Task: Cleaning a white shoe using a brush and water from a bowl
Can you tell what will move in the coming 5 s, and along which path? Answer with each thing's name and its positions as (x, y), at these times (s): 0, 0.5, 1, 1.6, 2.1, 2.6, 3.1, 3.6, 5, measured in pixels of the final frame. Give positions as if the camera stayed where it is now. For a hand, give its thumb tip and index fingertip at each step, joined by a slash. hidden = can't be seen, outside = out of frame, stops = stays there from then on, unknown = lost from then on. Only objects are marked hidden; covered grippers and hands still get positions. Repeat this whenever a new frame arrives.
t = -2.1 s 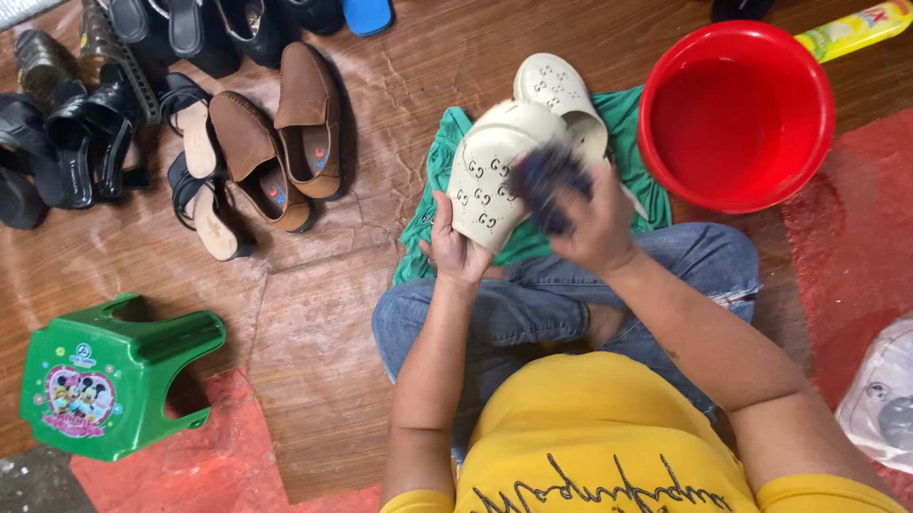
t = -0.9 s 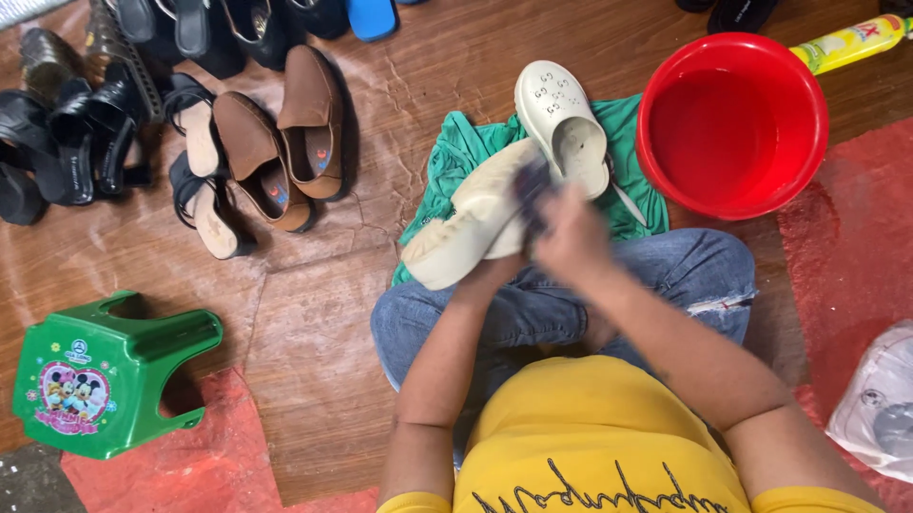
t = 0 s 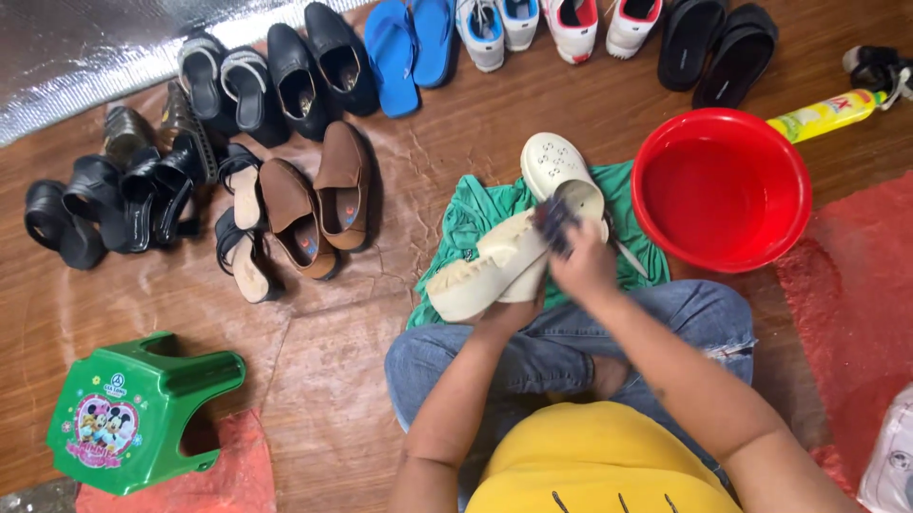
white platform clog: (488, 266) (497, 264) (497, 274) (506, 280) (506, 277) (518, 262) (511, 275) stops
dark blue cleaning rag: (555, 224) (578, 215) (543, 266) (546, 262) (549, 262) (495, 293) (560, 261) (552, 255) (541, 265)
left hand: (546, 279)/(546, 244) (558, 274)/(559, 249) (555, 292)/(552, 283) (506, 308)/(471, 277) (496, 314)/(471, 276) (483, 320)/(468, 281) (488, 317)/(470, 276) (487, 314)/(464, 276) (494, 317)/(470, 279)
right hand: (547, 252)/(560, 232) (571, 234)/(586, 234) (528, 301)/(549, 256) (544, 293)/(556, 263) (540, 301)/(553, 266) (507, 310)/(497, 289) (566, 276)/(571, 269) (555, 271)/(561, 261) (548, 285)/(555, 276)

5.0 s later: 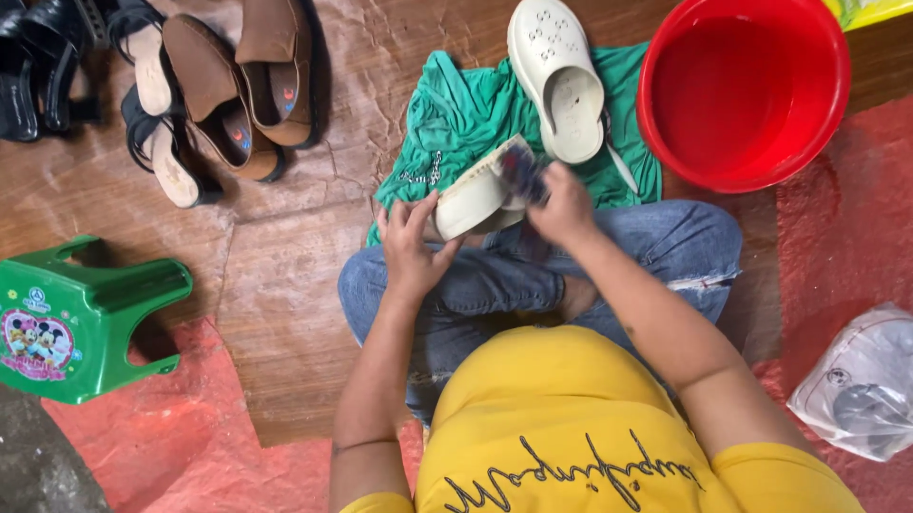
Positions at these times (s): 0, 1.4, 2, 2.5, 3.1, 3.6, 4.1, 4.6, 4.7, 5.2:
white platform clog: (479, 192) (489, 180) (495, 178) (482, 193) (461, 185) (466, 178) (459, 174) (495, 168) (497, 173) (504, 157)
dark blue cleaning rag: (522, 177) (479, 218) (482, 220) (533, 165) (522, 164) (699, 176) (749, 322) hidden hidden hidden
left hand: (463, 238)/(436, 194) (458, 240)/(435, 195) (462, 241)/(444, 196) (470, 235)/(440, 195) (446, 221)/(407, 179) (442, 212)/(398, 180) (428, 208)/(389, 185) (403, 216)/(388, 185) (391, 211)/(389, 193) (387, 193)/(406, 180)
right hand: (528, 201)/(537, 191) (493, 237)/(484, 213) (488, 235)/(483, 215) (532, 181)/(543, 179) (526, 186)/(531, 173) (679, 172)/(713, 163) (739, 298)/(747, 298) (665, 260)/(724, 192) (613, 254)/(675, 169) (564, 226)/(645, 124)

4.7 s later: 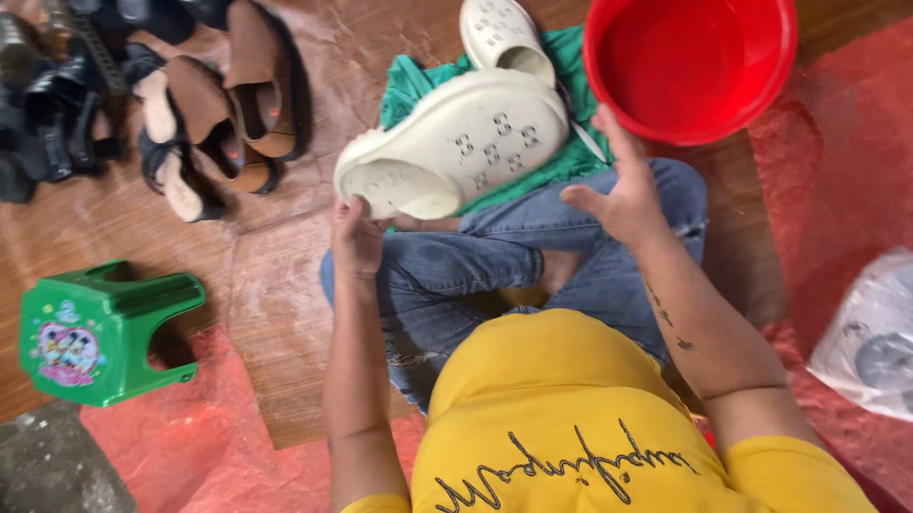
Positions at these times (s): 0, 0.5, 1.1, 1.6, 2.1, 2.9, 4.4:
white platform clog: (454, 147) (444, 122) (444, 152) (429, 164) (424, 161) (428, 176) (417, 167)
white toothbrush: (586, 138) (586, 138) (586, 138) (580, 124) (579, 114) (509, 136) (429, 177)
left hand: (358, 191)/(356, 177) (354, 176)/(373, 165) (467, 200)/(391, 140) (412, 170)/(364, 150) (412, 210)/(379, 166) (378, 203)/(393, 182) (377, 203)/(377, 166)
right hand: (556, 197)/(602, 108) (493, 167)/(547, 59) (453, 221)/(460, 150) (592, 152)/(600, 145) (589, 140)/(600, 139) (541, 173)/(534, 160) (470, 203)/(447, 185)

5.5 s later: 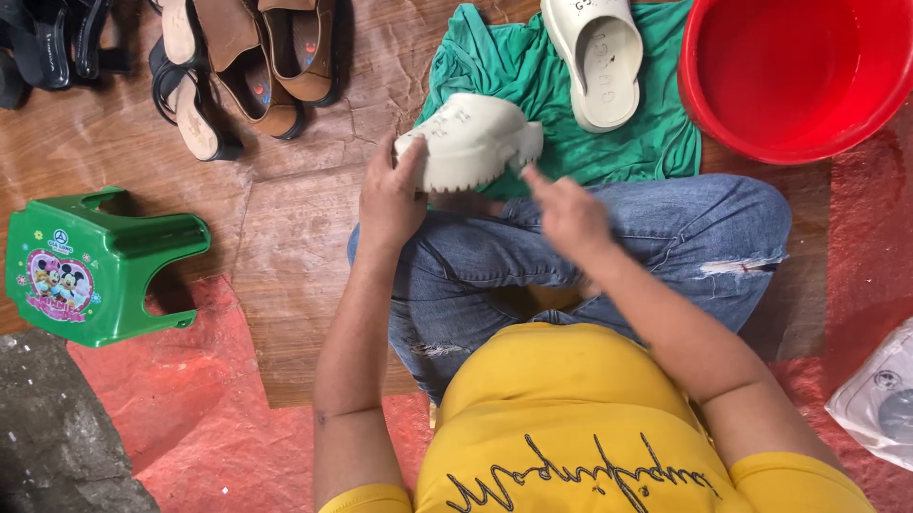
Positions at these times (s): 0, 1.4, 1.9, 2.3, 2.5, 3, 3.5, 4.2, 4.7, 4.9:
white platform clog: (468, 143) (472, 135) (470, 138) (469, 139) (474, 142) (474, 141) (500, 143) (438, 127) stops
white toothbrush: (514, 161) (541, 123) (540, 124) (547, 135) (517, 153) (549, 136) (595, 101) (589, 99) (515, 153) (508, 189)
left hand: (425, 191)/(422, 137) (432, 186)/(404, 132) (427, 190)/(416, 135) (426, 192)/(418, 134) (425, 192)/(422, 138) (428, 193)/(420, 136) (442, 159)/(468, 151) (414, 139)/(401, 111) (437, 170)/(438, 129) (431, 174)/(434, 135)
right hand: (543, 199)/(520, 166) (561, 164)/(549, 134) (562, 164)/(551, 138) (572, 172)/(560, 149) (546, 190)/(535, 168) (580, 170)/(568, 150) (611, 144)/(610, 120) (604, 139)/(603, 122) (551, 170)/(542, 155) (537, 202)/(523, 190)

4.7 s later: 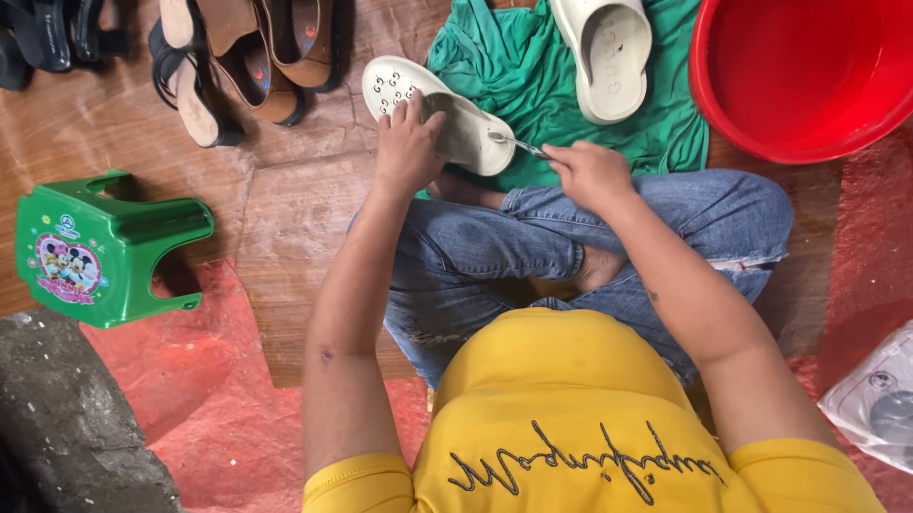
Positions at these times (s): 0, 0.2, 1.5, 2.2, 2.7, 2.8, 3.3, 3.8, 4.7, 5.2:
white platform clog: (438, 117) (438, 117) (421, 107) (469, 106) (468, 105) (467, 106) (467, 104) (477, 100) (464, 102) (480, 122)
white toothbrush: (519, 144) (511, 180) (575, 179) (788, 108) (771, 113) (808, 85) (758, 90) (757, 95) (769, 61) (564, 123)
left hand: (440, 159)/(441, 117) (433, 163)/(437, 122) (491, 91)/(490, 84) (429, 160)/(396, 89) (427, 160)/(397, 92) (426, 164)/(394, 92) (429, 160)/(390, 86) (447, 128)/(398, 85) (423, 122)/(388, 89) (443, 153)/(403, 111)
right hand: (555, 163)/(547, 146) (539, 195)/(526, 182) (604, 208)/(597, 192) (804, 141)/(808, 127) (784, 145)/(787, 134) (814, 129)/(823, 105) (767, 134)/(769, 114) (759, 133)/(761, 119) (771, 107)/(785, 85) (580, 173)/(582, 140)

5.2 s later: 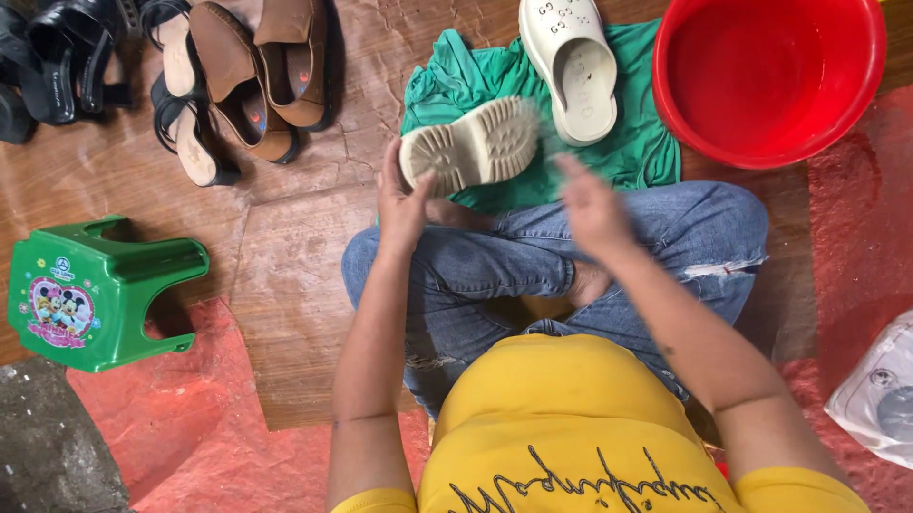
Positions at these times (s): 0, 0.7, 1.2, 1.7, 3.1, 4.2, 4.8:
white toothbrush: (548, 140) (441, 150) (473, 147) (494, 143) (491, 152) (499, 159) (502, 172)
right hand: (567, 185)/(566, 154) (476, 194)/(459, 169) (504, 194)/(488, 165) (530, 187)/(507, 160) (520, 201)/(501, 171) (521, 211)/(505, 177) (531, 221)/(514, 193)

